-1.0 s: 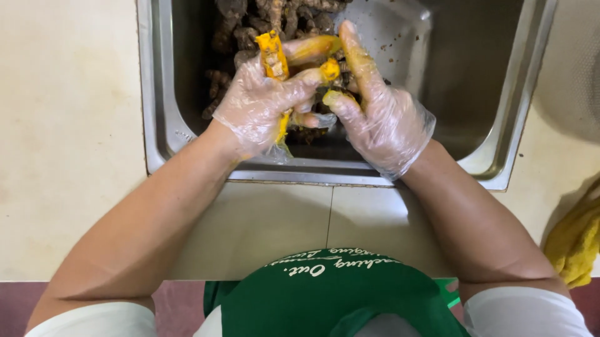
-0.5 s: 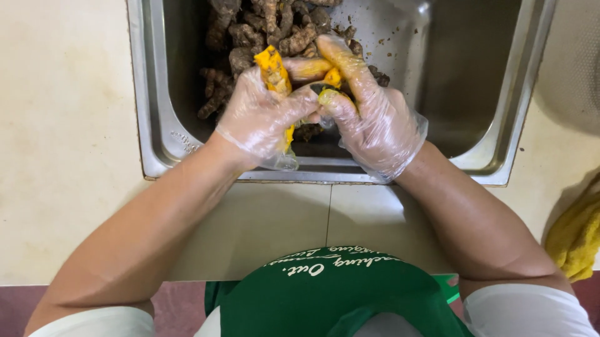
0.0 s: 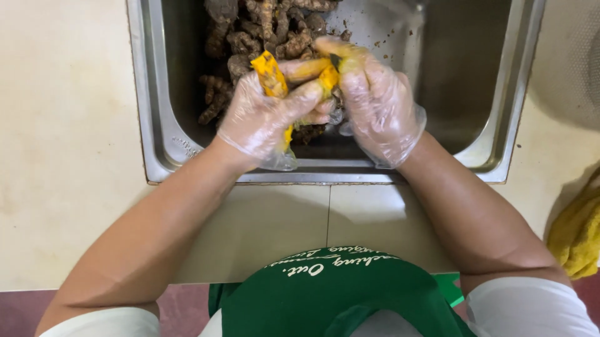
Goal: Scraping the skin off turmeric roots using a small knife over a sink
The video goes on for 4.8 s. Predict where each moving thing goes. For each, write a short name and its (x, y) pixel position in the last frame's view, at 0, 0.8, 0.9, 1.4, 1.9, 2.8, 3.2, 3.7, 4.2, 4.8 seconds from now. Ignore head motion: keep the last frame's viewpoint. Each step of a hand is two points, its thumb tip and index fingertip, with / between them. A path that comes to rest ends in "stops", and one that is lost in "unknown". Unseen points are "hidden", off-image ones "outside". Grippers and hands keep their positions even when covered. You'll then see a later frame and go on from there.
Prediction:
long peeled turmeric root: (277, 89) (273, 89) (275, 92) (274, 92) (269, 81) (271, 85) (264, 79) (268, 88) (266, 83) (313, 110)
short peeled turmeric piece: (328, 80) (324, 85) (327, 87) (323, 92) (318, 74) (316, 79) (316, 70) (316, 80) (313, 72) hidden
small knife: (336, 63) (314, 91) (318, 83) (317, 100) (319, 89) (322, 70) (313, 81) (317, 67) hidden hidden
left hand: (318, 98)/(326, 63) (314, 102)/(320, 79) (320, 104)/(322, 79) (312, 108)/(320, 82) (316, 91)/(319, 61) (315, 94)/(316, 68) (307, 84)/(310, 58) (318, 93)/(315, 68) (314, 86)/(307, 62) (374, 75)/(349, 54)
right hand: (345, 74)/(327, 43) (321, 107)/(326, 50) (328, 102)/(322, 51) (326, 112)/(323, 51) (337, 90)/(345, 28) (332, 80)/(319, 58) (323, 93)/(330, 33) (330, 77)/(311, 56) (329, 83)/(309, 45) (387, 41)/outside

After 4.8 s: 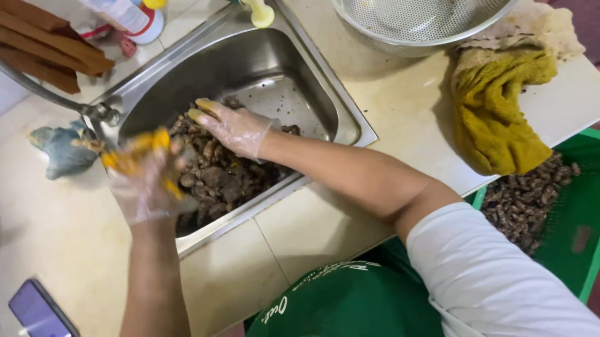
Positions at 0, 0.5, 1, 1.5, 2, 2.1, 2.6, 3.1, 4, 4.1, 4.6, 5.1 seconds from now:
long peeled turmeric root: (142, 168) (349, 52) (150, 134) (177, 140) (151, 141) (167, 145) (184, 142) (178, 148) (182, 148) (177, 150) (171, 154) (172, 152)
small knife: hidden hidden (258, 152) (222, 155) (193, 127) (194, 119) (198, 125) (189, 142) (197, 133) (194, 150) (187, 150) (190, 145)
left hand: (165, 139)/(156, 135) outside (186, 120)/(175, 110) (209, 133)/(197, 116) (162, 125)/(165, 126) (150, 128)/(161, 126) (173, 126)/(181, 124) (166, 126)/(176, 139) (165, 122)/(184, 119) (157, 122)/(181, 118) (151, 125)/(177, 121) (154, 126)/(169, 130)
right hand: (200, 117)/(196, 100) (210, 108)/(207, 111) (213, 76)/(205, 91) (185, 126)/(178, 129) (192, 141)/(203, 141) (195, 130)/(201, 130) (199, 133)/(207, 126) (192, 151)/(205, 141) (198, 146)/(210, 133) (196, 159)/(205, 144) (188, 159)/(199, 151) (190, 155)/(205, 143)

